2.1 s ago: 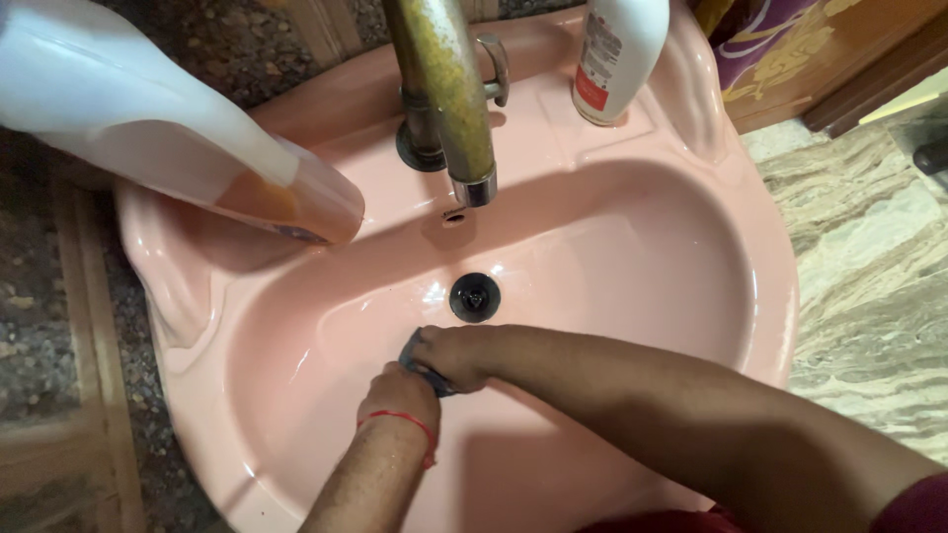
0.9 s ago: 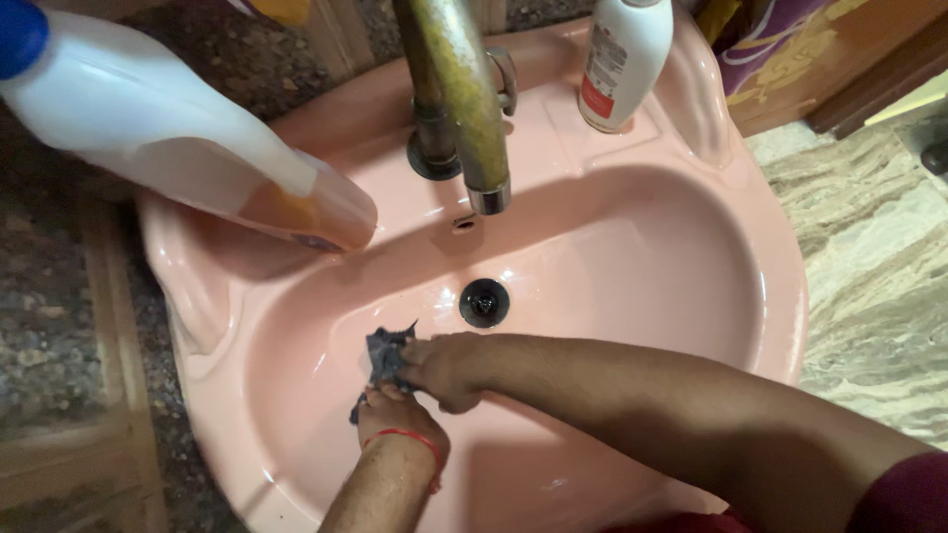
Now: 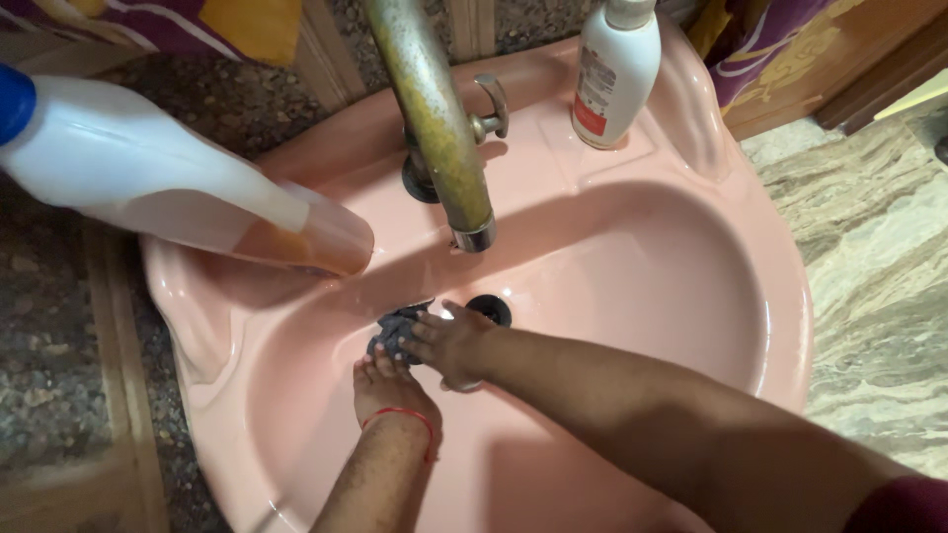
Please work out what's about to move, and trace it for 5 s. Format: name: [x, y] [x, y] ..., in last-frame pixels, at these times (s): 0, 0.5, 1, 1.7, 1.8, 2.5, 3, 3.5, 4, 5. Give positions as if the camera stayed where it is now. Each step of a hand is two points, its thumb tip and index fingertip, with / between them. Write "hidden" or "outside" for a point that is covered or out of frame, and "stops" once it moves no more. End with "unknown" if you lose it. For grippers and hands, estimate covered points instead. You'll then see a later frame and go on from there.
dark grey cloth: [397, 335] [401, 319] [396, 351] [432, 312] [420, 316] [484, 291] [542, 282] [528, 286] [508, 323] [485, 374]
left hand: [427, 457]/[398, 359] [453, 395]/[429, 340] [449, 427]/[435, 388] [454, 391]/[430, 340] [448, 388]/[412, 330] [496, 362]/[482, 305] [535, 358]/[543, 308] [529, 375]/[530, 316] [525, 415]/[517, 352] [467, 477]/[477, 406]
right hand: [445, 390]/[407, 345] [430, 346]/[410, 324] [437, 394]/[403, 367] [469, 346]/[449, 319] [451, 342]/[440, 326] [504, 337]/[495, 311] [556, 324]/[551, 305] [534, 333]/[527, 298] [538, 391]/[507, 336] [544, 443]/[506, 390]

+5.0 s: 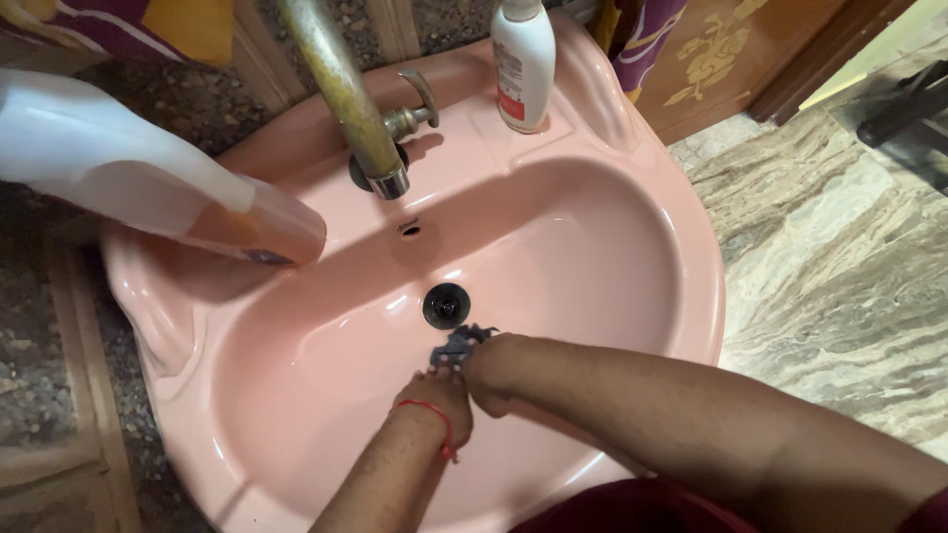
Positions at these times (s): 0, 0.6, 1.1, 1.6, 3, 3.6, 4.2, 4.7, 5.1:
dark grey cloth: [456, 349] [414, 372] [432, 381] [388, 358] [381, 328] [385, 319] [385, 327] [368, 372] [416, 386]
left hand: [446, 445]/[453, 381] [418, 462]/[416, 399] [438, 468]/[432, 403] [411, 447]/[388, 372] [400, 420]/[369, 334] [409, 411]/[372, 327] [432, 415]/[392, 338] [395, 450]/[373, 389] [413, 452]/[399, 409]
right hand: [515, 405]/[478, 365] [482, 418]/[420, 387] [486, 407]/[462, 404] [455, 389]/[401, 363] [441, 362]/[396, 333] [451, 354]/[395, 331] [446, 363]/[400, 342] [438, 399]/[401, 386] [440, 401]/[430, 398]

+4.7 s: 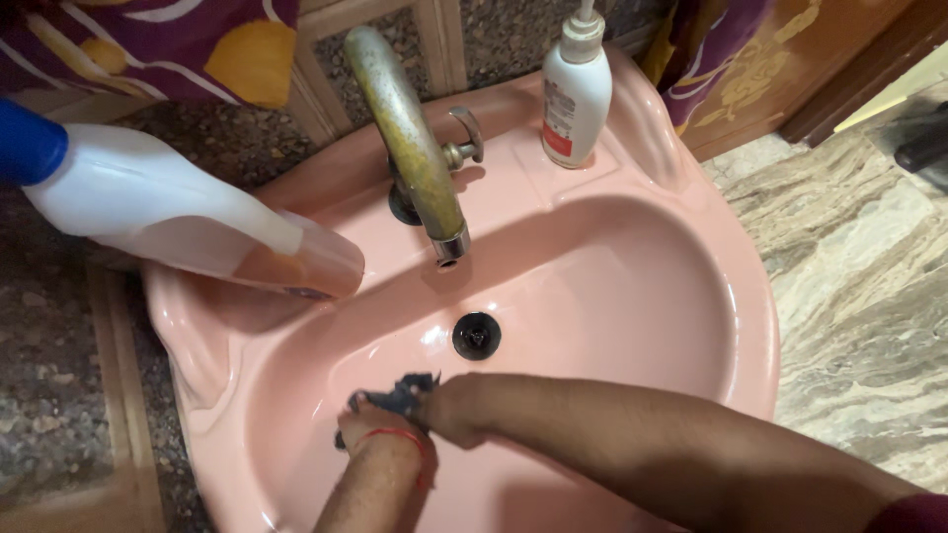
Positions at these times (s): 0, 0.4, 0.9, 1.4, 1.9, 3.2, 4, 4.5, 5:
dark grey cloth: [394, 401] [442, 418] [476, 488] [489, 480] [502, 461] [559, 474] [604, 451] [587, 425] [592, 387]
left hand: [420, 486]/[398, 418] [439, 488]/[424, 440] [447, 523]/[438, 505] outside/[454, 497] [476, 507]/[472, 480] [530, 485]/[543, 464] [576, 484]/[588, 469] [576, 475]/[576, 465] [590, 433]/[600, 407]
right hand: [464, 432]/[426, 415] [466, 434]/[456, 430] [497, 483]/[481, 479] [525, 480]/[510, 479] [534, 463]/[508, 448] [593, 472]/[583, 463] [618, 443]/[624, 436] [597, 427]/[587, 406] [611, 390]/[604, 369]

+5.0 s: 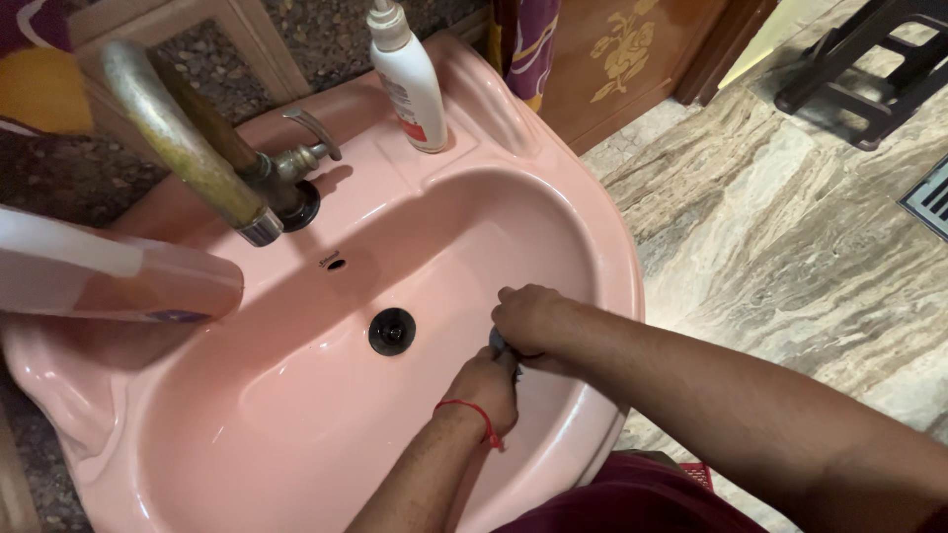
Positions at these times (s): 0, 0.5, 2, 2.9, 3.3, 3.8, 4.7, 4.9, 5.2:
dark grey cloth: [501, 349] [531, 380] hidden [487, 288] [478, 290] hidden hidden hidden [469, 192]
left hand: [500, 393]/[511, 367] [507, 405]/[529, 386] [479, 378]/[490, 363] [503, 359]/[510, 323] [491, 361]/[478, 304] [526, 296]/[530, 272] [548, 267]/[549, 250] [542, 286]/[542, 278] [531, 251]/[516, 217]
right hand: [519, 349]/[513, 331] [544, 365]/[542, 360] [492, 362]/[483, 350] [515, 319]/[500, 300] [514, 321]/[498, 292] [517, 248]/[514, 236] [491, 208]/[492, 198] [511, 216]/[517, 213] [488, 213]/[481, 194]

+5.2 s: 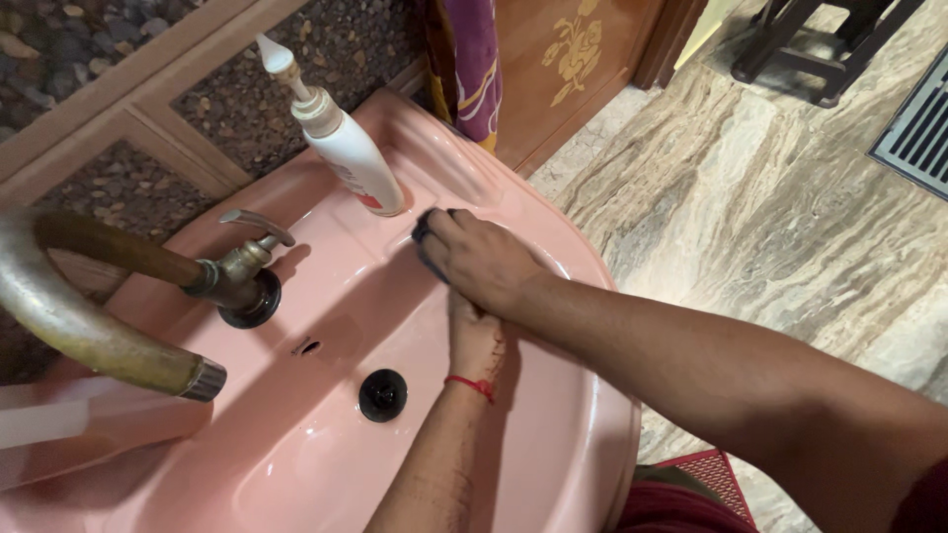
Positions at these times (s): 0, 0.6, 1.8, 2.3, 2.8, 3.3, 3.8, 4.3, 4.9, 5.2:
dark grey cloth: [427, 246] [364, 257] [310, 273] [304, 273] [282, 276] [237, 322] [235, 313] [225, 306] [218, 319] [216, 301]
left hand: [504, 294]/[482, 259] [394, 321]/[361, 276] [354, 323]/[327, 283] [355, 331]/[318, 288] [318, 317]/[296, 285] [267, 365]/[216, 344] [274, 342]/[229, 329] [269, 318]/[203, 293] [278, 317]/[205, 305] [272, 302]/[201, 287]
right hand: [448, 268]/[438, 249] [388, 284]/[372, 255] [348, 286]/[340, 260] [341, 308]/[324, 270] [321, 304]/[300, 271] [274, 342]/[252, 293] [285, 333]/[263, 290] [280, 333]/[264, 293] [273, 353]/[231, 312] [275, 343]/[245, 306]

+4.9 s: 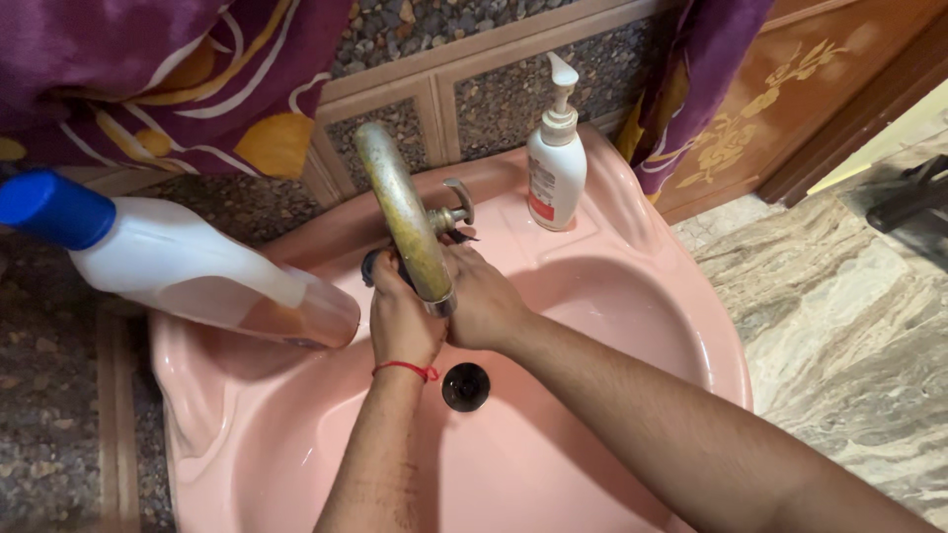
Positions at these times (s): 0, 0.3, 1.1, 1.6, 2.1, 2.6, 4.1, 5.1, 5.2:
dark grey cloth: [403, 264] [404, 249] [413, 269] [412, 261] [411, 246] [428, 253] hidden [427, 227] [430, 227]
left hand: [447, 281]/[395, 249] [443, 267]/[391, 234] [435, 292]/[381, 248] [431, 292]/[396, 247] [443, 292]/[388, 242] [436, 295]/[423, 283] [442, 268]/[416, 244] [418, 257]/[433, 256] [427, 260]/[438, 257]
right hand: [431, 308]/[417, 262] [435, 300]/[425, 262] [456, 335]/[423, 277] [454, 326]/[432, 288] [438, 287]/[432, 243] [447, 299]/[445, 272] [431, 237]/[432, 213] [443, 264]/[443, 215] [451, 270]/[446, 213]

